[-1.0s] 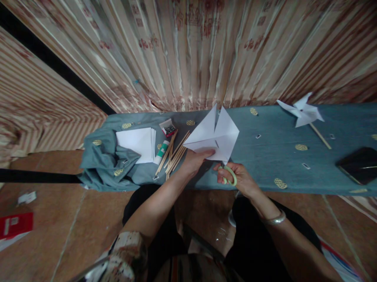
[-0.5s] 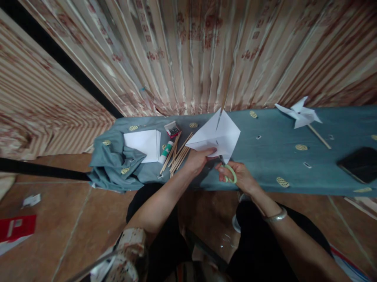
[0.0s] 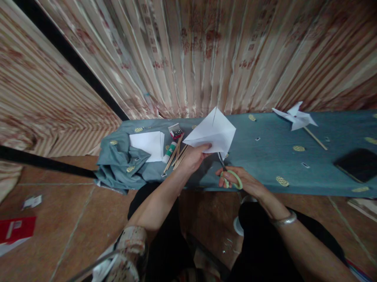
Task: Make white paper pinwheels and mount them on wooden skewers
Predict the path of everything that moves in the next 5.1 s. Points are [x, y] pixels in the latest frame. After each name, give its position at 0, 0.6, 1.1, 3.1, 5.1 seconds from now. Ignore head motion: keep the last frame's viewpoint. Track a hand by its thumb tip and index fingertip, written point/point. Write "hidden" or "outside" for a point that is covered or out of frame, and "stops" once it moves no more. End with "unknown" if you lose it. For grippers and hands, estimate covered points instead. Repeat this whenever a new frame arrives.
white paper square with diagonal cuts: [213, 134] [211, 148] [220, 155] [206, 122] [207, 124]
scissors with light green handles: [227, 172] [261, 152] [249, 151] [217, 166] [215, 164]
left hand: [213, 145]/[209, 133] [204, 147]/[203, 143] [209, 143]/[210, 144] [209, 133]/[200, 124] [209, 134]/[200, 126]
right hand: [221, 173]/[219, 179] [245, 156]/[247, 153] [234, 160]/[237, 153] [210, 168]/[204, 169] [207, 169]/[206, 169]

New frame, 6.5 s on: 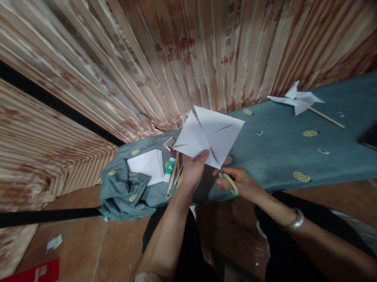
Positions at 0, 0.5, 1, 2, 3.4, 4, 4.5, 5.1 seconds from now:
white paper square with diagonal cuts: [209, 137] [211, 138] [213, 139] [212, 141] hidden [219, 156] stops
scissors with light green handles: [224, 175] [225, 174] [226, 174] [227, 174] [265, 158] [265, 152] [268, 153] [268, 153]
left hand: [209, 151]/[203, 141] [211, 152]/[203, 143] [212, 153]/[205, 147] [214, 154]/[208, 149] unknown
right hand: [214, 181]/[213, 178] [214, 180]/[216, 179] [214, 179]/[217, 178] [215, 178]/[218, 180] [258, 165]/[265, 155] [265, 157]/[273, 151] [240, 155]/[236, 150] [221, 164]/[215, 159]

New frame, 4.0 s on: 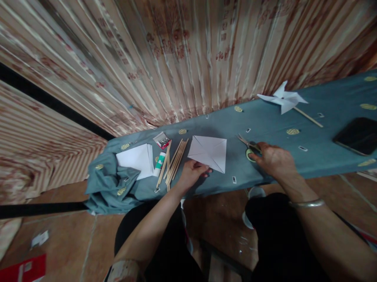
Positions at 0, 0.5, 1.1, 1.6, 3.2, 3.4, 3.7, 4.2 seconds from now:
green and white glue stick: [160, 163] [160, 163] [158, 163] [158, 159] [216, 142] [214, 144] [211, 145] [209, 143]
left hand: [212, 166]/[207, 166] [207, 176]/[203, 181] [165, 164]/[165, 157] [158, 166]/[156, 157] [211, 175]/[217, 164] [212, 174]/[217, 166] [214, 173]/[218, 167] [213, 171]/[219, 163]
right hand: [251, 153]/[258, 147] [228, 151]/[225, 146] [210, 159]/[204, 155] [208, 158]/[204, 152] [212, 144]/[215, 143] [210, 147]/[212, 145] [207, 148]/[213, 147] [205, 148]/[212, 148]

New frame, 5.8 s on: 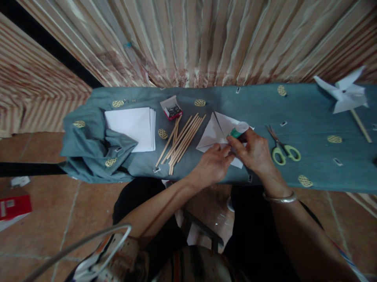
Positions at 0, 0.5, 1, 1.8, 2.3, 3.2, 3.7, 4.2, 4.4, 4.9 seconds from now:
green and white glue stick: [237, 131] [238, 127] [234, 129] [269, 120] [261, 136] [243, 142] [234, 144] [218, 147] [190, 129] [164, 134]
left hand: [228, 162]/[232, 158] [226, 162]/[233, 157] [226, 162]/[234, 156] [225, 162]/[233, 156] [228, 148]/[228, 138] [227, 151]/[230, 139] [224, 153]/[227, 144] [214, 152]/[216, 144] [186, 140]/[184, 132] [161, 142]/[155, 135]
right hand: [229, 137]/[232, 136] [228, 132]/[233, 133] [225, 134]/[230, 135] [252, 124]/[255, 124] [266, 131]/[260, 134] [250, 139]/[243, 140] [240, 141]/[235, 143] [222, 145]/[217, 146] [227, 146]/[220, 144] [239, 147]/[233, 144]

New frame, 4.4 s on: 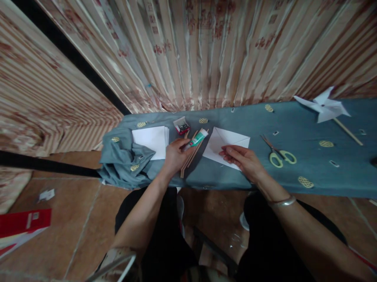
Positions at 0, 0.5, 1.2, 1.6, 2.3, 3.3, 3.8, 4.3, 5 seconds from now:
green and white glue stick: [197, 139] [176, 145] [178, 149] stops
left hand: [194, 148]/[193, 142] [174, 151]/[169, 146] [226, 165]/[227, 164] [227, 162]/[228, 163] [229, 170]/[231, 167] stops
right hand: [226, 149]/[222, 149] [236, 150]/[233, 149] [244, 161]/[233, 156] [240, 164]/[235, 159] [233, 159]/[234, 160] [233, 159]/[233, 160] [233, 159]/[232, 160] [232, 159]/[231, 160] [232, 159]/[228, 156]

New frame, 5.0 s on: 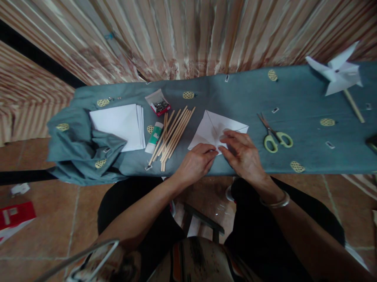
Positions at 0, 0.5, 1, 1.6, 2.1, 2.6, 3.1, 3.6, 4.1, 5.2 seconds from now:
white paper square with diagonal cuts: [217, 135] [217, 135] [217, 135] [219, 137] [220, 139] [224, 140] stops
left hand: [215, 158]/[220, 156] [214, 158]/[219, 156] [214, 158]/[220, 154] [207, 152]/[213, 149] [220, 163]/[219, 153] [220, 164]/[218, 163] [217, 166]/[214, 166] [216, 167]/[214, 167] [216, 166]/[214, 166] [219, 169]/[228, 161]
right hand: [221, 147]/[217, 142] [223, 149]/[213, 141] [225, 149]/[213, 142] [243, 129]/[244, 117] [242, 142]/[243, 130] [253, 146]/[242, 140] [240, 160]/[237, 158] [238, 164]/[235, 166] [242, 166]/[237, 164] [230, 149]/[229, 150]

